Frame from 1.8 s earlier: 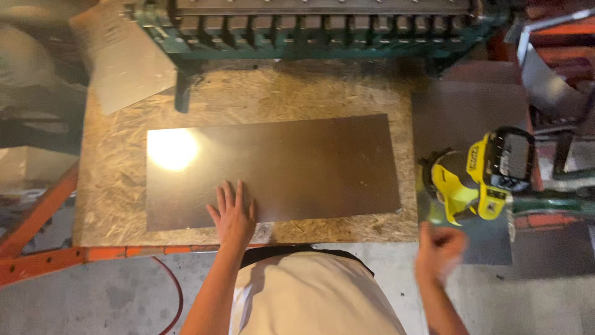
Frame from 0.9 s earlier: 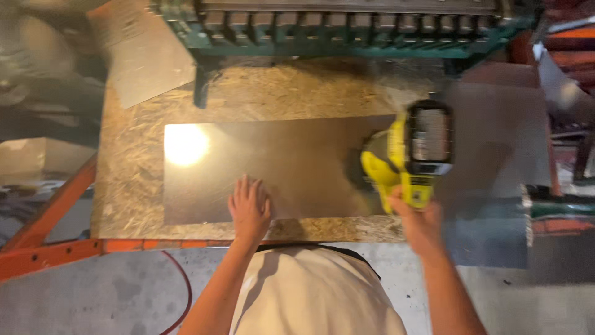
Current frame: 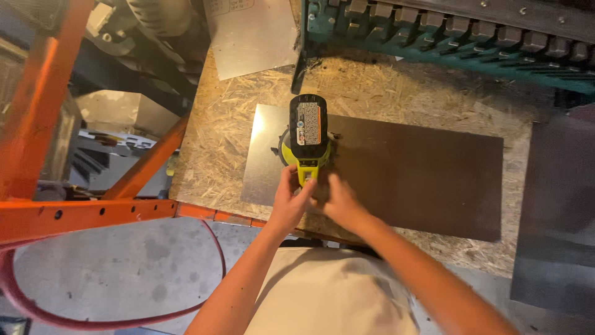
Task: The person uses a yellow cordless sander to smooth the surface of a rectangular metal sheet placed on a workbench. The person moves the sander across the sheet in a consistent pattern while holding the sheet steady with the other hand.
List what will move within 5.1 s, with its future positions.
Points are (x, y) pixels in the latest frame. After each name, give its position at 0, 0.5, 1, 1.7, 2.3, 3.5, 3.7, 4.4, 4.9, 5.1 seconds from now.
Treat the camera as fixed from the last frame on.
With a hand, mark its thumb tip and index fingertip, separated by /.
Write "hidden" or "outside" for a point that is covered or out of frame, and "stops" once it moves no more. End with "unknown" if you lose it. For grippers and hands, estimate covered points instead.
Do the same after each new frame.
yellow cordless sander with black battery: (307, 141) (284, 141) (267, 144) (254, 134) (241, 116) (274, 129) (281, 134) (284, 147) (267, 152) (259, 154)
left hand: (316, 182)/(306, 167) (279, 175)/(286, 173) (266, 176)/(269, 174) (265, 162)/(254, 163) (258, 144)/(246, 141) (284, 160)/(273, 158) (285, 165)/(276, 162) (284, 179)/(278, 175) (273, 182)/(266, 178) (270, 186)/(261, 182)
right hand: (310, 200)/(328, 188) (427, 198)/(444, 184) (427, 201)/(443, 184) (428, 200)/(443, 185) (417, 200)/(442, 184) (437, 204)/(449, 189) (440, 210)/(449, 195) (420, 208)/(445, 192) (415, 212)/(448, 187) (414, 211)/(448, 186)

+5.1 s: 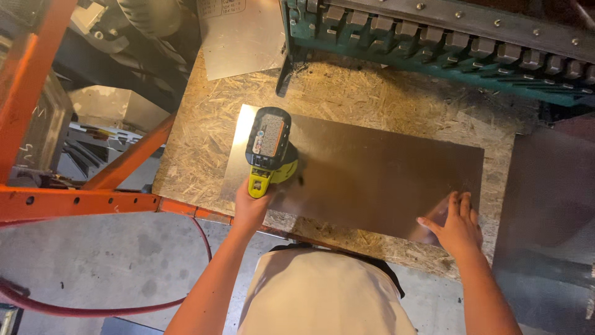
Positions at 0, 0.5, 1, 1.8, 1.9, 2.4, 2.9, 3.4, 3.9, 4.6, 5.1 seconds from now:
yellow cordless sander with black battery: (271, 153) (255, 167) (249, 177) (234, 161) (237, 157) (256, 139) (286, 127) (315, 117) (322, 130) (311, 161) (319, 177)
left hand: (280, 185)/(271, 181) (265, 202)/(256, 194) (257, 209)/(247, 204) (251, 198)/(240, 195) (253, 192)/(242, 189) (270, 171)/(259, 168) (295, 159)/(284, 157) (321, 153)/(312, 147) (328, 165)/(318, 159) (308, 205)/(308, 197) (320, 218)/(316, 209)

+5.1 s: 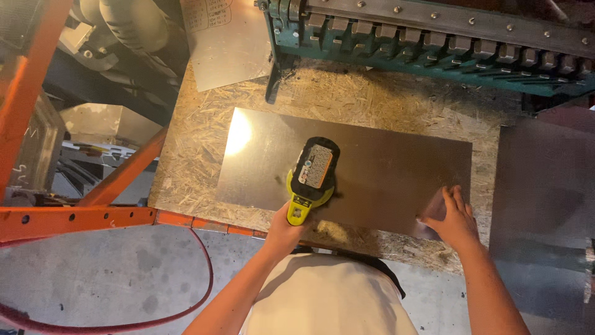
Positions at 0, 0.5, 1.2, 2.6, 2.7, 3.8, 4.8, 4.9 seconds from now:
yellow cordless sander with black battery: (311, 180) (319, 186) (322, 162) (363, 140) (364, 142) (354, 189) (344, 171) (348, 162)
left hand: (314, 220)/(310, 211) (324, 228)/(319, 222) (324, 209)/(323, 202) (368, 184)/(360, 175) (369, 184)/(361, 175) (348, 227)/(346, 220) (341, 217)/(342, 208) (347, 208)/(348, 198)
right hand: (419, 217)/(445, 188) (418, 218)/(445, 189) (417, 218)/(443, 191) (418, 214)/(442, 187) (418, 214)/(443, 187) (420, 221)/(440, 194) (446, 241)/(456, 228) (446, 242)/(456, 230)

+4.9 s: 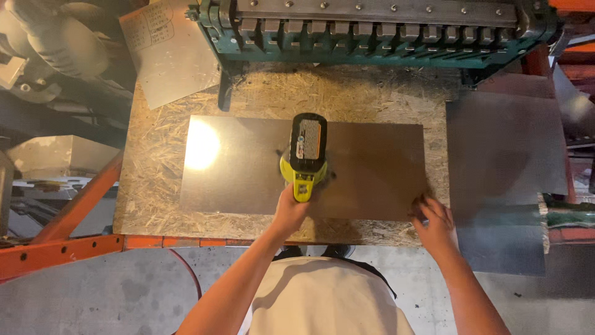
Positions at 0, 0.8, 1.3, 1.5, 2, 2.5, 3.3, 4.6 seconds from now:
yellow cordless sander with black battery: (306, 156) (342, 130) (356, 139) (353, 149) (350, 174) (367, 193) (367, 167) (401, 144)
left hand: (311, 201)/(311, 191) (354, 168)/(344, 161) (362, 179)/(353, 171) (361, 187)/(354, 179) (357, 216)/(351, 206) (370, 236)/(364, 224) (375, 207)/(365, 201) (401, 185)/(396, 172)

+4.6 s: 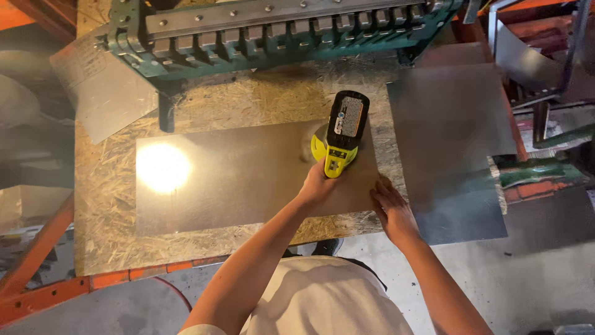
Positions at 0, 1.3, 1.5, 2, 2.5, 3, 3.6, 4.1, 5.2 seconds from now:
yellow cordless sander with black battery: (340, 134) (357, 150) (362, 160) (365, 170) (351, 174) (324, 181) (289, 176) (294, 145) (264, 134)
left hand: (348, 174)/(342, 161) (364, 190)/(356, 182) (370, 201)/(362, 192) (369, 210)/(363, 200) (356, 214)/(349, 205) (331, 221)/(325, 212) (304, 215)/(298, 209) (305, 185)/(302, 175) (284, 170)/(275, 162)
right hand: (373, 205)/(371, 191) (368, 206)/(387, 202) (367, 208)/(389, 201) (378, 206)/(391, 202) (375, 203)/(389, 193) (377, 208)/(369, 188) (368, 204)/(371, 188) (373, 207)/(374, 194) (357, 204)/(368, 182)

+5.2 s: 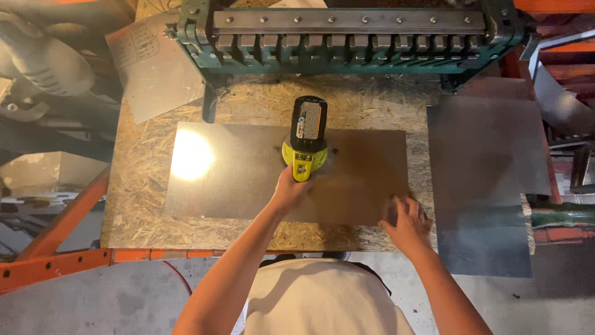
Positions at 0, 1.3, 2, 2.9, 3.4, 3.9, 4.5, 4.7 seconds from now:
yellow cordless sander with black battery: (306, 139) (321, 188) (288, 185) (288, 158) (286, 133) (273, 132) (275, 159) (281, 169)
left hand: (320, 177)/(311, 168) (326, 224)/(322, 213) (299, 227)/(294, 218) (292, 200)/(291, 188) (299, 169)/(291, 162) (287, 175)/(281, 164) (280, 202)/(279, 190) (279, 213)/(282, 197)

